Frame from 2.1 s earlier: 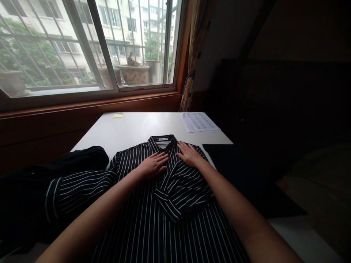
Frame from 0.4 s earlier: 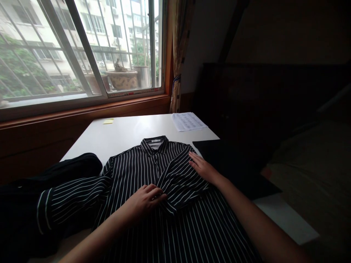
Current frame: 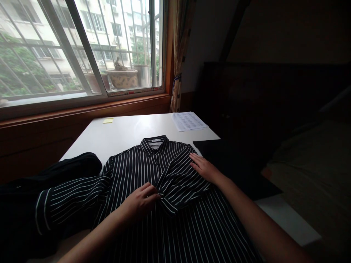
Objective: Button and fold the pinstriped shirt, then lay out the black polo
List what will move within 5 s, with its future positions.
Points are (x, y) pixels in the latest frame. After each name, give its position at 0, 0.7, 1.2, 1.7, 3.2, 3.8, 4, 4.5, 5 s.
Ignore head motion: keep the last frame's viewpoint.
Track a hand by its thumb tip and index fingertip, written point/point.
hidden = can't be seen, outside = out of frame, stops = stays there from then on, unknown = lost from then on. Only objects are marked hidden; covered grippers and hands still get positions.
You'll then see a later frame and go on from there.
left hand: (154, 200)/(162, 199) (162, 210)/(173, 199) (172, 219)/(179, 197) unknown
right hand: (191, 164)/(188, 155) (187, 166)/(188, 155) (179, 162)/(180, 151) (182, 154)/(183, 146) (187, 153)/(185, 148) (187, 153)/(184, 148) (187, 152)/(184, 147) (154, 192)/(152, 181) (167, 188)/(160, 178)

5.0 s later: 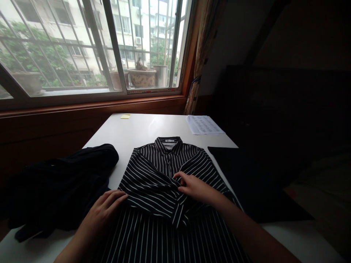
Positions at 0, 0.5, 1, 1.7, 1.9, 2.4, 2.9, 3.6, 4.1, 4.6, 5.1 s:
left hand: (116, 205)/(128, 196) (117, 205)/(127, 196) (118, 206)/(129, 196) (121, 213)/(135, 199) (115, 207)/(125, 195) (115, 202)/(118, 188) (114, 201)/(119, 191) (113, 203)/(121, 190) (148, 183)/(150, 168) (151, 159)/(147, 150) (151, 158)/(147, 148)
right hand: (180, 189)/(174, 179) (158, 175)/(157, 164) (163, 163)/(158, 157) (147, 171)/(145, 159) (151, 166)/(147, 158) (161, 177)/(159, 165) (170, 174)/(164, 164) (180, 179)/(172, 167) (179, 237)/(172, 221) (180, 233)/(176, 233) (177, 182)/(177, 168)

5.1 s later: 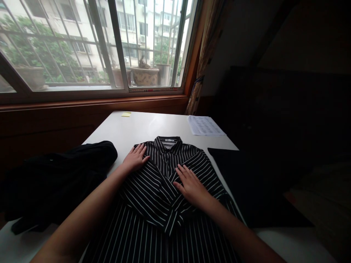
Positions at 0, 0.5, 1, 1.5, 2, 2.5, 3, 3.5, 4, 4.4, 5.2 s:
black pinstriped shirt: (168, 203) (167, 201) (166, 197) (163, 188) (163, 184) (163, 182) (163, 183) (168, 184) stops
left hand: (149, 157)/(147, 147) (149, 156)/(146, 146) (149, 154)/(146, 145) (147, 149)/(144, 140) (147, 146)/(144, 139) (146, 145)/(146, 138) (166, 155)/(168, 146) (165, 152)/(167, 144) (165, 150)/(166, 142) unknown
right hand: (175, 182)/(176, 168) (184, 160)/(186, 153) (178, 149)/(181, 143) (174, 143)/(178, 138) (173, 141)/(177, 135) (173, 141)/(177, 135) (177, 141)/(179, 135) (191, 184)/(191, 169) (201, 191)/(200, 175) unknown

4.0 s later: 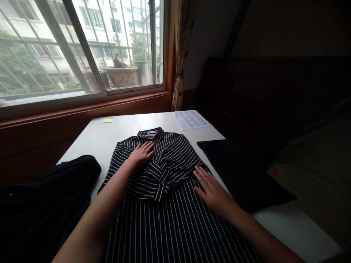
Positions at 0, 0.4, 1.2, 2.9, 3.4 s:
black pinstriped shirt: (159, 194) (159, 194) (159, 194) (169, 209) (168, 206)

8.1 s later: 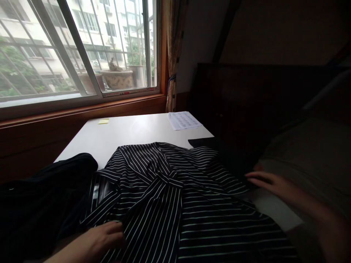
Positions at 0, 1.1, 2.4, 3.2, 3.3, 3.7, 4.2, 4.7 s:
black pinstriped shirt: (174, 201) (177, 187) stops
left hand: (121, 245)/(129, 234) (127, 160)/(128, 155) (125, 145)/(124, 145) stops
right hand: (243, 175)/(240, 174) (210, 137)/(211, 138) (212, 146)/(212, 145) (225, 151)/(221, 143) (226, 149)/(223, 142) (227, 154)/(223, 146) (239, 167)/(236, 156) (228, 171)/(235, 181)

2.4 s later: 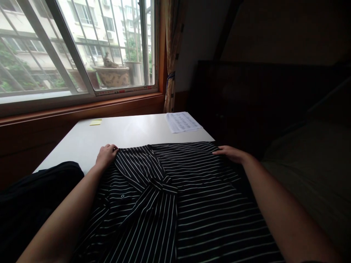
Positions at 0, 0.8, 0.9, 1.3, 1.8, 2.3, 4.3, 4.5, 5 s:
right hand: (213, 153)/(213, 151) (227, 159)/(222, 149) (229, 157)/(225, 148) (230, 163)/(225, 153) (243, 177)/(239, 164) (231, 182)/(238, 194) (252, 182)/(251, 185) (247, 187)/(246, 190) (250, 188)/(249, 189)

